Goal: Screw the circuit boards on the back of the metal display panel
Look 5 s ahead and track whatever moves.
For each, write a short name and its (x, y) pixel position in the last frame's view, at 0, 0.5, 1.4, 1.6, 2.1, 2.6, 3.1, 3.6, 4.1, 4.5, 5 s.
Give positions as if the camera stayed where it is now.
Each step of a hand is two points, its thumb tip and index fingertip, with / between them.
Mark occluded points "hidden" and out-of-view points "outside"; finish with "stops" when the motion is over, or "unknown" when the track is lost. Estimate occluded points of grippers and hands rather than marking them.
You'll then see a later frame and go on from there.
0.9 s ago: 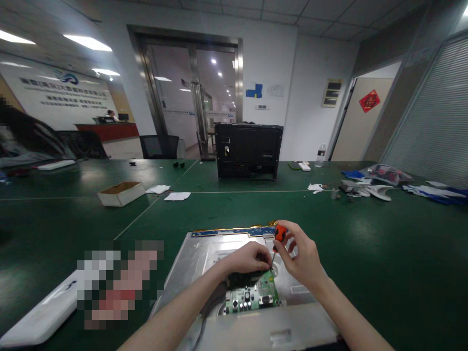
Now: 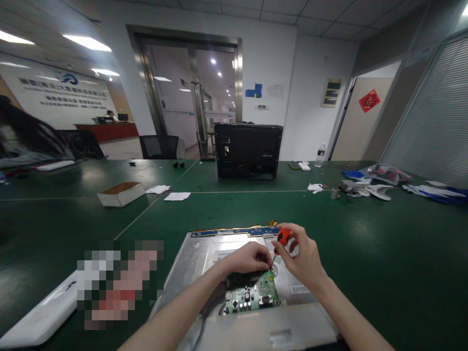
right hand: (276, 242)/(280, 227) (280, 240)/(276, 226) (277, 243)/(280, 228) (277, 242)/(282, 227) (278, 242)/(281, 228) (280, 242)/(277, 226) (279, 240)/(277, 227) (278, 240)/(284, 228) (279, 241)/(281, 231) (265, 233)/(276, 238) (268, 244)/(275, 241)

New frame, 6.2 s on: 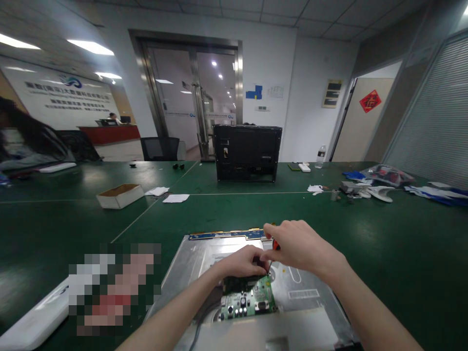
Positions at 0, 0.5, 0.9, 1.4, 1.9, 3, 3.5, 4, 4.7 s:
right hand: (267, 253)/(270, 242) (274, 252)/(267, 241) (269, 243)/(272, 240) (265, 245)/(273, 239) (269, 247)/(269, 239) (268, 249)/(267, 240) (267, 250)/(265, 242) (266, 251)/(266, 243) (270, 243)/(269, 239)

